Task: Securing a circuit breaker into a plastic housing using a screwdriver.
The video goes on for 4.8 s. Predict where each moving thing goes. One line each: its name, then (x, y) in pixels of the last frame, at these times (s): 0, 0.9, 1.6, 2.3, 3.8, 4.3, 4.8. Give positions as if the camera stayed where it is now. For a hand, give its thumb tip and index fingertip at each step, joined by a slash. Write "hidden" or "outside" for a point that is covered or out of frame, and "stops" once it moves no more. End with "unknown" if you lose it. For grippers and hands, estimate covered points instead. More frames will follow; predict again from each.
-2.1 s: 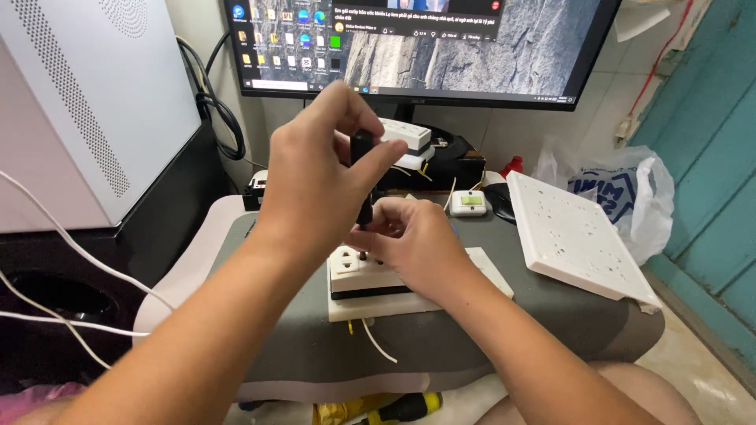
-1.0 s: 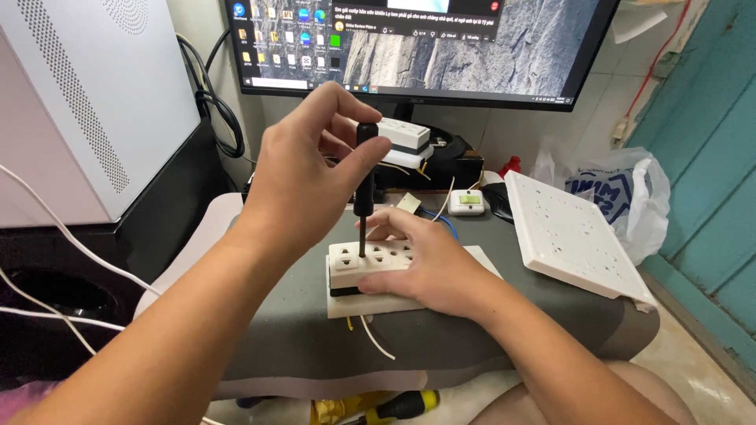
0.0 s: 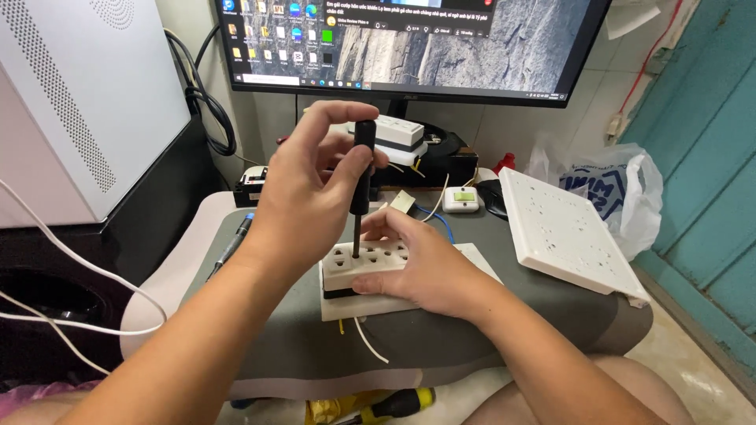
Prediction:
black-handled screwdriver: (360, 189) (355, 193) (355, 191) (339, 189) (245, 231) (282, 255) (350, 231)
white plastic mounting board with socket strip: (405, 283) (399, 282) (401, 281) (402, 281) (439, 263) (429, 256) (501, 268)
left hand: (363, 148)/(375, 119) (357, 161)/(366, 125) (349, 156)/(365, 123) (340, 164)/(336, 116) (227, 193)/(198, 156) (285, 265)/(298, 239) (351, 248)/(350, 238)
right hand: (352, 286)/(361, 239) (348, 286)/(353, 244) (352, 284)/(359, 244) (355, 288)/(356, 242) (366, 181)/(349, 211) (369, 206)/(358, 224) (416, 178)/(393, 204)

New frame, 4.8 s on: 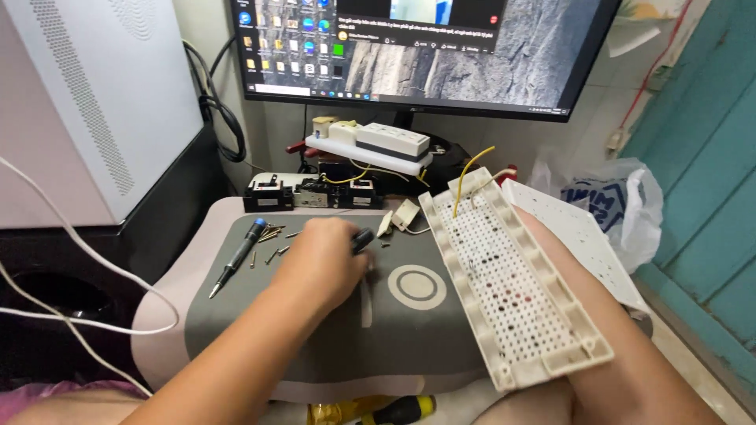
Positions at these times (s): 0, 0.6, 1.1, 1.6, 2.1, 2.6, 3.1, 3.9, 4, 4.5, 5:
black-handled screwdriver: (358, 242) (318, 218) (237, 182) (259, 161) (267, 142) (322, 172) (252, 115) (353, 153) (355, 170) (358, 231) (382, 238)
white plastic mounting board with socket strip: (508, 283) (448, 276) (417, 281) stops
black circuit breaker with white label: (268, 194) (268, 194) (268, 194) (274, 197) (289, 162) (349, 194) (384, 232) (445, 183) (445, 197) (440, 219) (441, 227)
left hand: (359, 259)/(358, 249) (300, 234)/(298, 240) (253, 194)/(245, 203) (264, 197)/(256, 177) (283, 184)/(275, 153) (357, 222)/(329, 206) (210, 26)/(191, 57) (352, 163)/(358, 135) (357, 186)/(357, 168) (381, 243)/(360, 232) (378, 235)/(386, 250)
right hand: (425, 193)/(401, 217) (386, 245)/(389, 211) (348, 285)/(352, 240) (355, 279)/(359, 237) (356, 279)/(363, 236) (365, 213)/(359, 176) (412, 220)/(395, 197) (454, 126)/(418, 144) (449, 142)/(416, 164) (455, 150)/(402, 179) (478, 161)/(398, 188)

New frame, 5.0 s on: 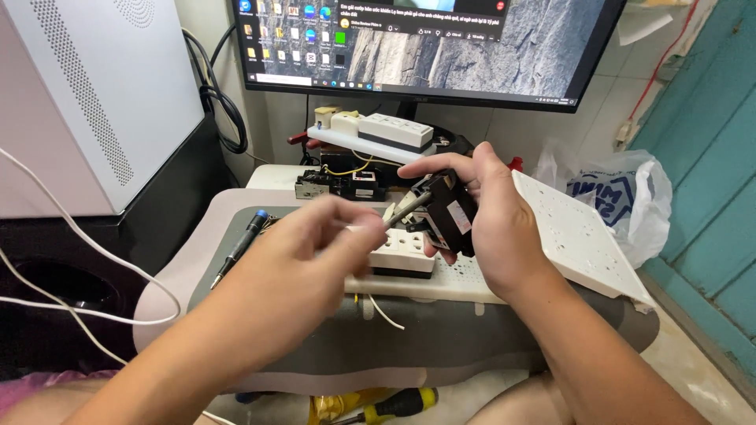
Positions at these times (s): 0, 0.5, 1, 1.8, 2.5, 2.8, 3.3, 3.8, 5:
black-handled screwdriver: (384, 224) (362, 241) (355, 245) (360, 242) (388, 231) (340, 264) (284, 287) (291, 267) (318, 213)
black circuit breaker with white label: (444, 213) (440, 217) (434, 218) (446, 215) (436, 221) (414, 220) (360, 205) (387, 175) (402, 209)
left hand: (379, 220)/(387, 236) (367, 208)/(389, 232) (360, 208)/(372, 236) (396, 244)/(380, 244) (385, 231)/(377, 259) (390, 222)/(370, 250) (317, 231)/(331, 257) (300, 228)/(336, 214) (331, 227)/(344, 201)
right hand: (482, 146)/(400, 174) (472, 150)/(397, 180) (465, 151)/(393, 184) (458, 196)/(403, 174) (444, 199)/(390, 185) (418, 194)/(367, 186) (339, 182)/(325, 200) (374, 159)/(360, 150) (381, 169)/(367, 190)

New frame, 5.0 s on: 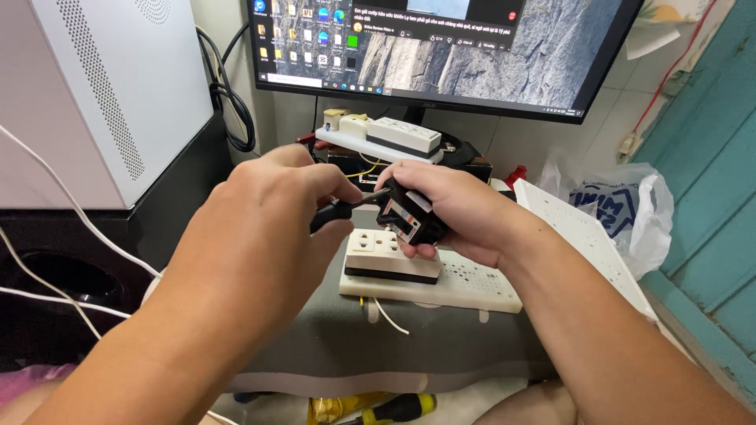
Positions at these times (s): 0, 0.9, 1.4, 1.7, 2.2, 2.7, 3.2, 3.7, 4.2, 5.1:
black-handled screwdriver: (328, 215) (330, 227) (356, 221) (325, 247) (327, 263) (278, 293) (270, 279) (357, 204) (347, 210) (345, 216)
black circuit breaker with white label: (411, 214) (408, 213) (404, 217) (403, 218) (404, 218) (356, 206) (362, 192) (422, 194) (411, 189) (461, 228)
left hand: (341, 229)/(354, 203) (353, 226)/(335, 235) (358, 225)/(341, 241) (335, 209)/(342, 235) (352, 224)/(352, 251) (308, 242)/(320, 255) (304, 251)/(306, 258) (360, 220)/(358, 214) (341, 218)/(336, 215) (373, 232)/(378, 227)
right hand: (392, 173)/(377, 193) (391, 170)/(374, 195) (388, 173)/(370, 199) (386, 173)/(367, 197) (388, 176)/(369, 202) (319, 193)/(320, 200) (347, 164)/(344, 181) (418, 156)/(396, 165) (396, 166)/(398, 166) (464, 198)/(465, 195)

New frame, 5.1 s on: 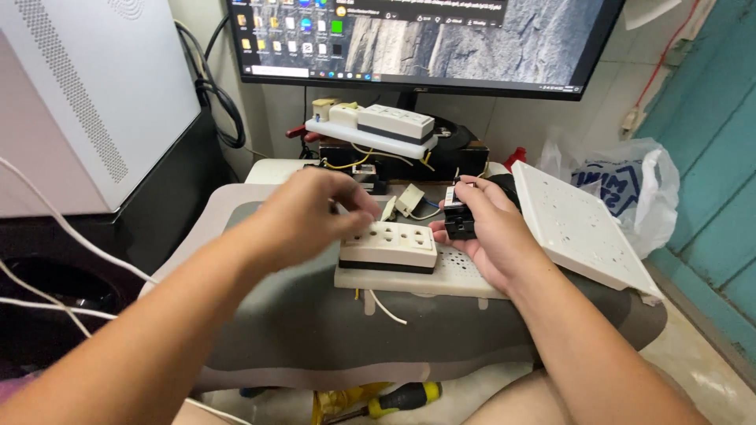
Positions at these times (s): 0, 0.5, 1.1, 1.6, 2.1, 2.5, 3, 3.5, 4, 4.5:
black-handled screwdriver: (337, 208) (356, 207) (354, 196) (351, 206) (334, 158) (366, 153) (371, 160) (380, 166) stops
left hand: (366, 223)/(371, 217) (369, 236)/(369, 230) (374, 228)/(372, 222) (370, 231)/(367, 232) (328, 171)/(328, 167) (376, 104)/(368, 81) (383, 117)/(375, 94) (395, 124)/(402, 102) (405, 119)/(398, 104) (394, 118)/(404, 96)
right hand: (460, 183)/(461, 179) (462, 185)/(461, 183) (461, 186)/(460, 186) (459, 187)/(458, 187) (460, 187)/(460, 187) (459, 189)/(451, 192) stops

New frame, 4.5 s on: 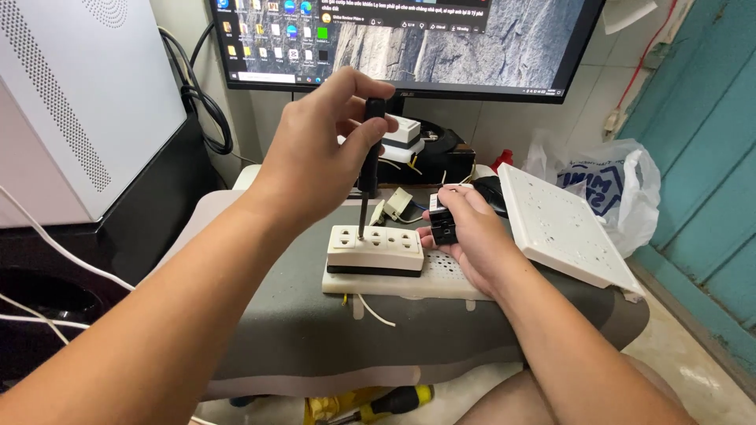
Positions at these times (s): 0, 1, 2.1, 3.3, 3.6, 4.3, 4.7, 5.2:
black-handled screwdriver: (369, 170) (359, 216) (331, 161) (335, 128) (339, 160) (310, 196) (314, 193) (319, 200)
black circuit breaker with white label: (442, 220) (446, 207) (390, 229) (384, 250) (391, 256) (410, 219) (408, 220) (425, 204)
left hand: (378, 124)/(387, 103) (367, 229)/(345, 235) (389, 182)/(373, 196) (341, 74)/(313, 27) (367, 112)/(327, 127) (293, 147)/(298, 170) (294, 153)/(301, 159) (316, 196)/(327, 172)
right hand: (442, 192)/(435, 194) (437, 206)/(426, 156) (379, 233)/(340, 185) (365, 239)/(357, 224) (372, 245)/(364, 223) (395, 239)/(387, 206) (397, 243)/(387, 211) (404, 227)/(409, 163)

